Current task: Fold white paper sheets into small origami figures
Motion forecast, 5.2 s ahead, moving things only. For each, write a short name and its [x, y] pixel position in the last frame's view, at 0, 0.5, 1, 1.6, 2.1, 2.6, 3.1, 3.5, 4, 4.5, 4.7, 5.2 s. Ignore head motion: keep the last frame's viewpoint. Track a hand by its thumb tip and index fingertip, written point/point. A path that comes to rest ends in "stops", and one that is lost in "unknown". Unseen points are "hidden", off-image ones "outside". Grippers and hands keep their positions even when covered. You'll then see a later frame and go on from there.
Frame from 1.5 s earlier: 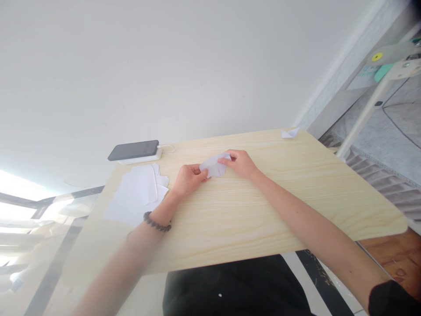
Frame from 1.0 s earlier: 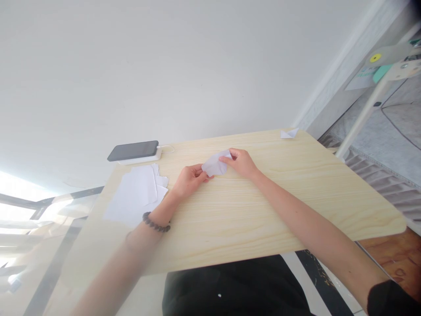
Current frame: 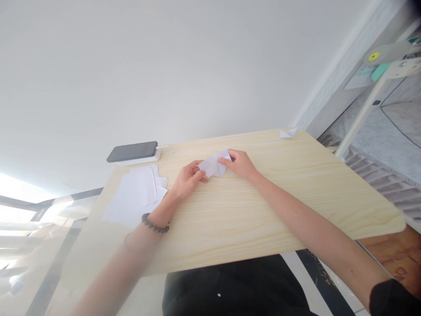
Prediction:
folded white paper piece: [214, 164] [210, 169] [207, 169] [208, 166] [208, 168] [207, 169] [208, 171] [208, 170] [208, 169] [210, 170] [209, 170] [207, 167]
left hand: [206, 172]/[209, 164] [209, 170]/[205, 165] [206, 169]/[198, 155] [208, 171]/[207, 164] [210, 171]/[207, 174] [209, 170]/[204, 175] [209, 172]/[205, 175] [209, 172]/[205, 174] stops
right hand: [220, 160]/[230, 163] [215, 167]/[220, 169] [215, 169]/[214, 168] [215, 164]/[215, 164] [214, 169]/[214, 165] [215, 169]/[213, 165] [218, 170]/[213, 164] [221, 170]/[212, 162] [222, 170]/[212, 164] [218, 171]/[215, 173] [218, 170]/[215, 173] [221, 165]/[221, 173]

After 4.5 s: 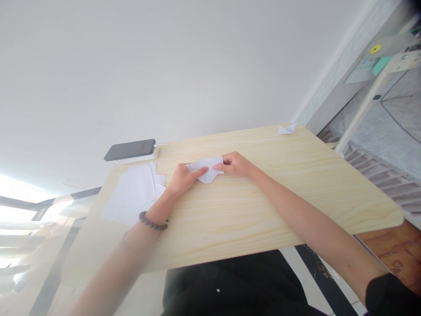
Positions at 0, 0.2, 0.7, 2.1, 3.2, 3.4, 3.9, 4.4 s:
folded white paper piece: [208, 168] [207, 168] [205, 165] [206, 167] [209, 162] [211, 159] [210, 159] [206, 161]
left hand: [207, 170]/[204, 171] [206, 168]/[204, 170] [205, 166]/[202, 169] [205, 167]/[203, 170] [204, 167]/[205, 175] [203, 166]/[207, 172] [201, 164]/[207, 168] [198, 159]/[201, 159]
right hand: [216, 169]/[213, 170] [216, 168]/[213, 171] [219, 162]/[219, 170] [221, 164]/[211, 164] [218, 156]/[218, 161] [220, 151]/[223, 158] [219, 152]/[219, 158] [216, 158]/[216, 164]

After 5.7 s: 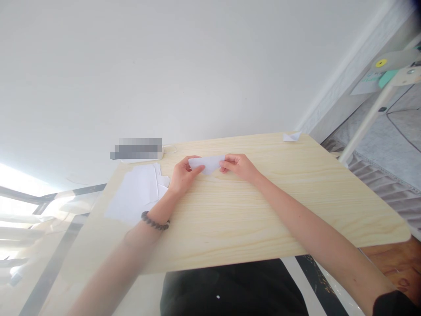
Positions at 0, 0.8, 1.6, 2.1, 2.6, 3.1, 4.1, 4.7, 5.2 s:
folded white paper piece: [208, 164] [208, 164] [209, 165] [208, 166] [209, 163] [208, 155] [210, 160] stops
left hand: [204, 167]/[201, 159] [203, 165]/[201, 160] [203, 165]/[203, 162] [204, 166]/[202, 162] [201, 163]/[202, 160] [202, 152]/[202, 153] [201, 166]/[207, 164] [201, 164]/[206, 163] [199, 168]/[207, 167]
right hand: [221, 164]/[220, 166] [221, 167]/[219, 167] [221, 164]/[220, 168] [220, 166]/[220, 168] [222, 161]/[221, 164] [217, 152]/[219, 157] [222, 162]/[218, 160] [218, 164]/[215, 163] [221, 164]/[216, 164]

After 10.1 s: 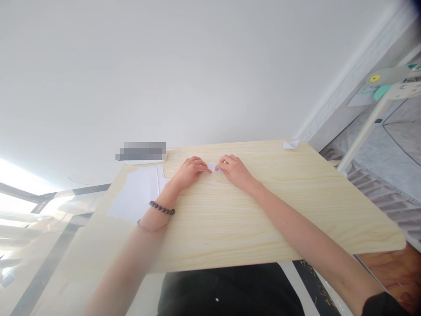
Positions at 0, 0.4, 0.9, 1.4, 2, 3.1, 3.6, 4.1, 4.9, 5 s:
left hand: [202, 171]/[212, 174] [205, 173]/[210, 174] [210, 170]/[210, 171] [210, 170]/[210, 170] [210, 170]/[210, 170] [213, 171]/[213, 168] [204, 172]/[212, 168] [197, 173]/[212, 169] [198, 173]/[210, 170] [203, 173]/[211, 169]
right hand: [223, 168]/[216, 171] [220, 172]/[217, 174] [217, 170]/[219, 172] [218, 170]/[218, 171] [230, 171]/[225, 171] [219, 170]/[219, 170] stops

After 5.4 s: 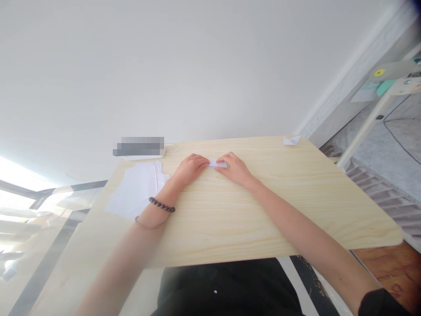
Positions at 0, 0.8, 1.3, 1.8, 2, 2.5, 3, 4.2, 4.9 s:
left hand: [208, 165]/[212, 164] [208, 165]/[210, 164] [208, 166]/[211, 166] [209, 167]/[211, 167] [209, 168]/[211, 167] [207, 166]/[208, 167] [209, 167]/[200, 168] [204, 164]/[206, 165] [202, 162]/[205, 162]
right hand: [218, 168]/[217, 162] [217, 166]/[214, 164] [217, 165]/[215, 165] [216, 166]/[213, 167] [215, 166]/[213, 168] [220, 163]/[218, 165] [222, 162]/[220, 164] [225, 163]/[221, 160] [224, 159]/[222, 161]

